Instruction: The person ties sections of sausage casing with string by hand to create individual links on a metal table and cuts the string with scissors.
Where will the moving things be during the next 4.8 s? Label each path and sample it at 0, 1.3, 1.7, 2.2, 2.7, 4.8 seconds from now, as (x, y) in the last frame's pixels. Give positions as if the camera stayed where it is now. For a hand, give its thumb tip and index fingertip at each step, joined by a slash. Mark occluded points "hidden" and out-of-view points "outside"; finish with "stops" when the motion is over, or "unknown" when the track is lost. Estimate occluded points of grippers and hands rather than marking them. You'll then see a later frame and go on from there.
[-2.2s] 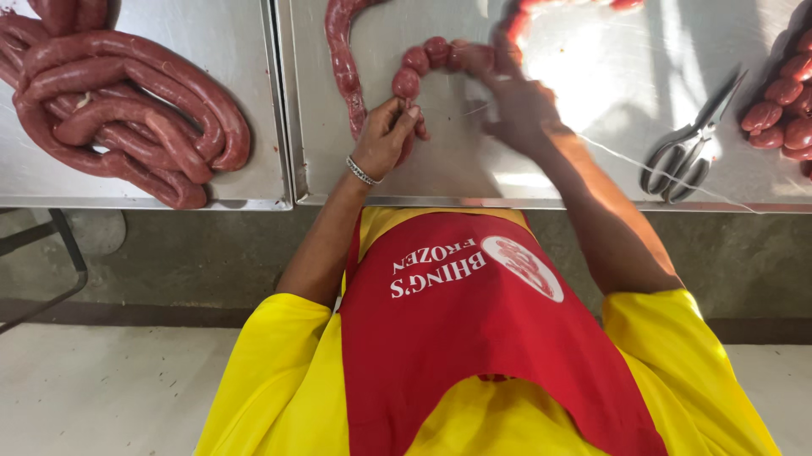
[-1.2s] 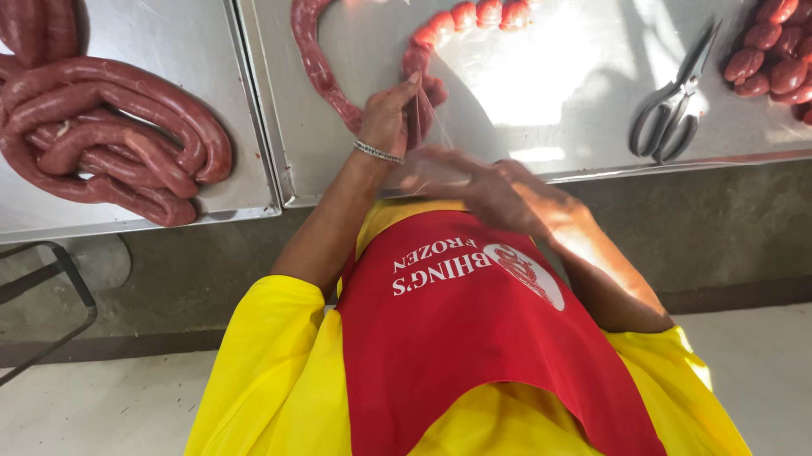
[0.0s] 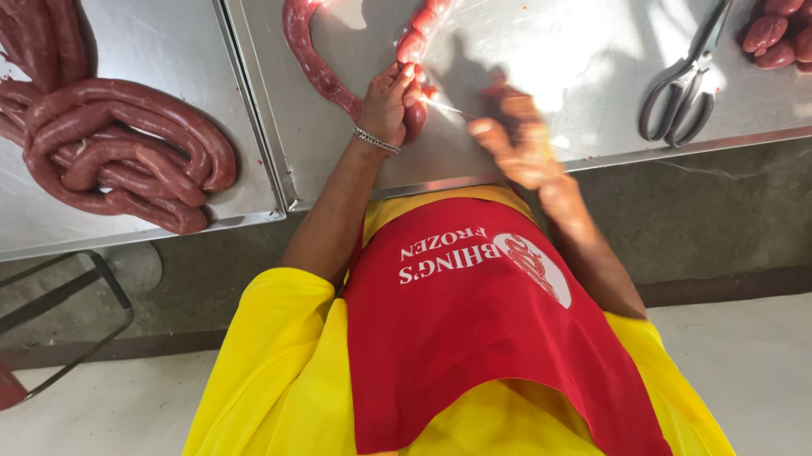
grey-handled scissors: (693, 71) (693, 71) (689, 81) (585, 135) (475, 127) (699, 40)
long red sausage: (313, 68) (337, 32) (324, 40) (334, 68) (346, 63) (353, 2)
chain of tied sausage links: (425, 23) (470, 1) (457, 15) (465, 12) (477, 24) hidden
thin white string: (454, 111) (576, 187) (466, 114) (466, 119) hidden (509, 143)
left hand: (410, 65)/(418, 71) (437, 73)/(444, 81) (421, 84)/(427, 88) (418, 92)/(428, 101) (424, 96)/(430, 108) (445, 131)/(451, 134)
right hand: (544, 178)/(531, 97) (682, 198)/(674, 209) (666, 121)/(687, 114) (593, 156)/(570, 131) (492, 167)/(488, 153) unknown

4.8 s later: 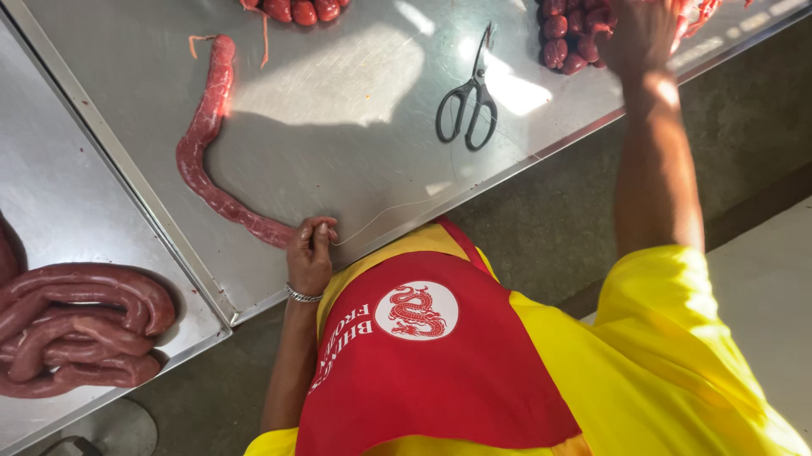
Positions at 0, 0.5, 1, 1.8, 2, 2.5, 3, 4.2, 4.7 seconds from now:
long red sausage: (197, 175) (244, 160) (251, 191) (255, 193) (251, 191) (255, 186) (275, 198) (338, 226) (333, 216)
thin white string: (386, 210) (367, 204) (419, 226) (353, 191) (367, 207) (420, 168) hidden hidden hidden
left hand: (325, 226)/(333, 224) (303, 199)/(316, 195) (313, 206)/(322, 210) (351, 198)/(351, 176) (350, 206)/(353, 195) (346, 192)/(353, 184) (346, 218)/(331, 200) (348, 238)/(320, 237) (327, 241)/(295, 251)

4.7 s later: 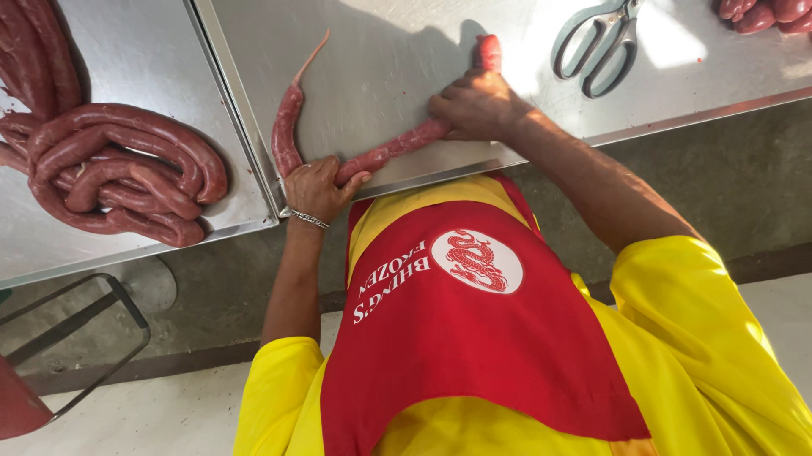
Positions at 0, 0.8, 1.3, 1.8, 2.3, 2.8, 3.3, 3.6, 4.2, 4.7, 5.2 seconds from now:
long red sausage: (383, 152) (356, 162) (351, 163) (361, 169) (370, 186) (365, 180) (361, 178) (364, 173) (368, 179) (367, 171) (380, 186)
thin white string: hidden (615, 123) (456, 113) (539, 172) (559, 192) (558, 167) (557, 136) (502, 193) (503, 90) (555, 147) (516, 193)
left hand: (370, 176)/(333, 178) (464, 117)/(453, 90) (447, 111)/(450, 107) (449, 100)/(450, 117) (437, 96)/(453, 111) (428, 115)/(436, 124) (428, 107)/(435, 132) (423, 104)/(431, 121) (415, 116)/(423, 120) (422, 105)/(425, 134) (403, 97)/(427, 122)
right hand: (442, 135)/(444, 105) (722, 117)/(706, 119) (478, 145)/(452, 115) (576, 208)/(577, 194) (583, 208)/(578, 210) (471, 70)/(452, 33) (629, 186)/(617, 162) (559, 230)/(556, 223) (552, 77)/(539, 57) (605, 177)/(590, 137) (557, 212)/(555, 213)

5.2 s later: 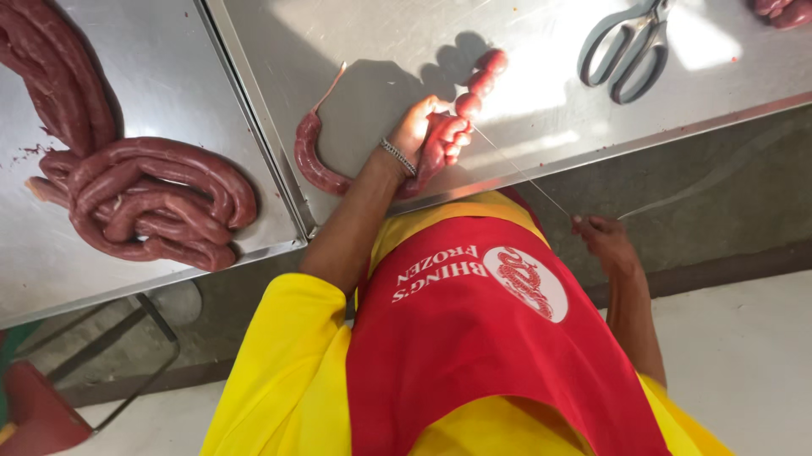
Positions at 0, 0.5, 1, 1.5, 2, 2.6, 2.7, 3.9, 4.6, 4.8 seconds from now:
long red sausage: (414, 182) (427, 168) (430, 156) (426, 136) (426, 139) (416, 135) (414, 128) (415, 109) (413, 101) (416, 100)
thin white string: (548, 198) (587, 127) (603, 161) (591, 172) (612, 128) (533, 182) (552, 192) (617, 136) (602, 127) (657, 76)
left hand: (444, 95)/(466, 121) (469, 115)/(463, 128) (460, 97)/(465, 118) (443, 93)/(461, 108) (442, 110)/(444, 125) (427, 106)/(432, 126) (419, 103)/(424, 119) (420, 103)/(424, 128) stops
right hand: (587, 219)/(583, 221) (487, 116)/(477, 86) (688, 177)/(680, 159) (614, 195)/(608, 201) (458, 114)/(418, 84) (588, 205)/(582, 197) (590, 228)/(584, 220) (650, 148)/(644, 146) (679, 109)/(669, 111) (547, 36)/(562, 2)

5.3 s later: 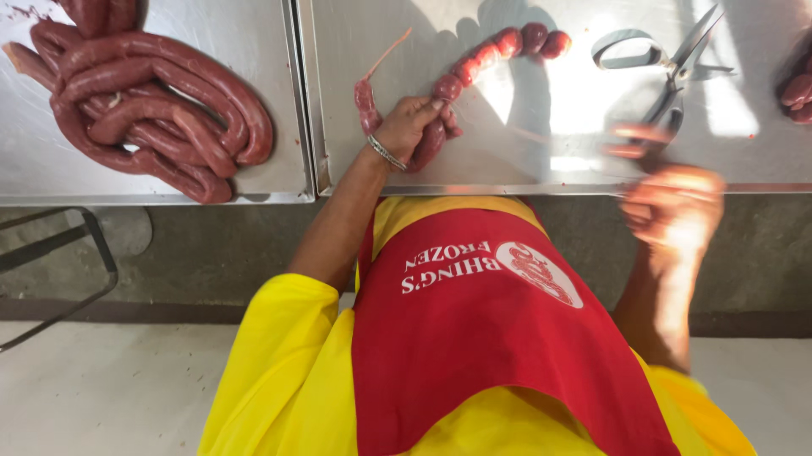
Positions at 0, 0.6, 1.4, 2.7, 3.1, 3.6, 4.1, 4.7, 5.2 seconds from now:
grey-handled scissors: (670, 68) (670, 68) (670, 68) (670, 68) (670, 68) (670, 68) (670, 68) (670, 68) (723, 83)
long red sausage: (445, 96) (460, 98) (480, 104) (468, 111) (464, 106) (490, 92) (473, 88) (497, 91) (492, 106)
thin white string: (571, 142) (569, 194) (630, 171) (514, 152) (634, 171) (529, 150) (541, 160) (648, 205) (522, 163)
left hand: (441, 102)/(445, 119) (450, 107)/(451, 126) (470, 100)/(489, 124) (462, 125)/(466, 140) (468, 123)/(474, 132) (487, 121)/(493, 114) (471, 86)/(482, 93) (496, 137)/(491, 99) (461, 160)/(453, 134)
right hand: (589, 198)/(583, 194) (625, 229)/(618, 234) (504, 159)/(479, 141) (643, 122)/(646, 86) (516, 147)/(501, 86) (539, 148)/(543, 84) (563, 188)/(557, 166) (677, 211)/(710, 195) (700, 128)/(702, 105)

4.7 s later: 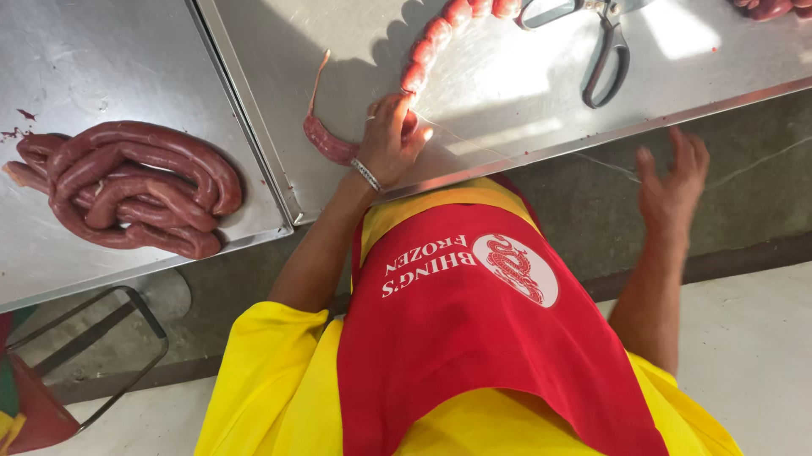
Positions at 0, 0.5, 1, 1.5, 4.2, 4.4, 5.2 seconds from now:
grey-handled scissors: (601, 15) (625, 20) (635, 27) stops
long red sausage: (411, 86) (416, 100) (398, 108) (412, 101) (408, 51) (418, 44) (485, 40)
thin white string: (596, 161) (464, 148) (464, 148) hidden hidden hidden hidden
left hand: (424, 130)/(408, 94) (403, 159)/(385, 137) (379, 175)/(347, 145) (389, 160)/(357, 150) (415, 114)/(383, 107) (422, 109)/(394, 104) (430, 136)/(413, 106)
right hand: (640, 158)/(669, 134) (638, 68)/(632, 45) (476, 66)/(478, 24) (435, 49)/(417, 38) unknown

